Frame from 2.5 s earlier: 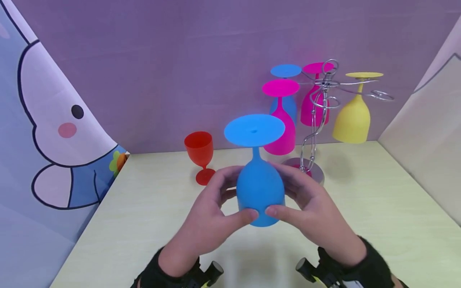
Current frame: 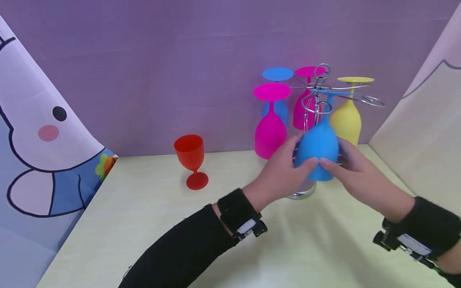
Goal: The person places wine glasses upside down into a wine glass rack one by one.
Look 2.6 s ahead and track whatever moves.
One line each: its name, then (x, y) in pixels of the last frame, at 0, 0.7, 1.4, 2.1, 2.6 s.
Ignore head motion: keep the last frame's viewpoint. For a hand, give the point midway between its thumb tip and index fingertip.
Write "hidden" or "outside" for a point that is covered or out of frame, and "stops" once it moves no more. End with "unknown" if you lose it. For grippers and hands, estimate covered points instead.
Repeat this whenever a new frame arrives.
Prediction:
blue plastic wine glass: (320, 141) (311, 141) (316, 142) (314, 146) (313, 147)
left hand: (305, 147) (300, 149) (302, 151) (286, 155) (250, 159)
right hand: (317, 147) (310, 148) (311, 149) (326, 147) (332, 154)

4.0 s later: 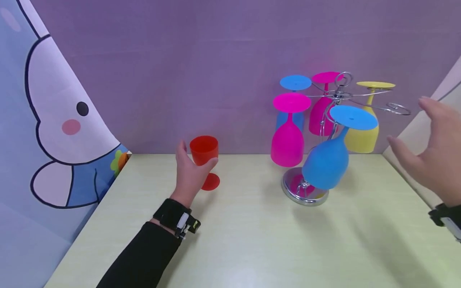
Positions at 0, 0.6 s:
right hand: (394, 119) (378, 114)

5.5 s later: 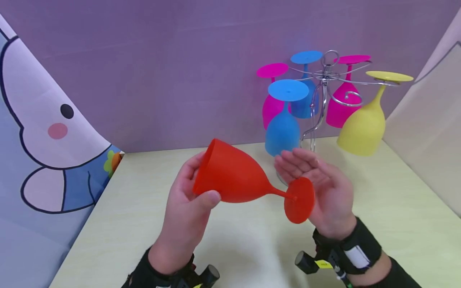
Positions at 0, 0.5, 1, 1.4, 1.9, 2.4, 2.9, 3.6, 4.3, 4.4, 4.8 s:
red plastic wine glass: (246, 179) (243, 170) (244, 167) (257, 171) (261, 170) (262, 170) (266, 169) (290, 174) (282, 202) stops
left hand: (214, 164) (207, 164) (211, 164) (225, 169) (229, 171) (231, 169) (229, 169) (233, 179) (274, 202) stops
right hand: (297, 154) (295, 157) (275, 165) (286, 163) (288, 160) (289, 160) (292, 159) (304, 153) (279, 180) stops

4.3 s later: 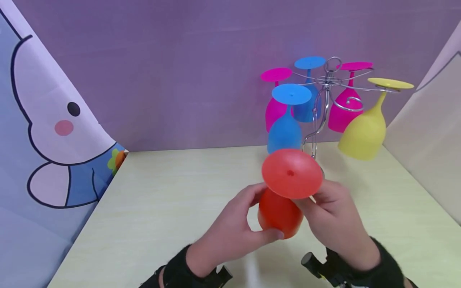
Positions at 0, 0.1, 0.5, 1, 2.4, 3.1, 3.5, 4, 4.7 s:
red plastic wine glass: (283, 202) (282, 201) (281, 200) (260, 180) (261, 178) (273, 186) (313, 179) (349, 156) (350, 134)
left hand: (275, 202) (276, 204) (273, 202) (253, 186) (252, 182) (261, 190) (297, 184) (329, 164) (332, 140)
right hand: (280, 180) (280, 180) (279, 178) (276, 174) (263, 179) (274, 190) (309, 185) (342, 165) (345, 140)

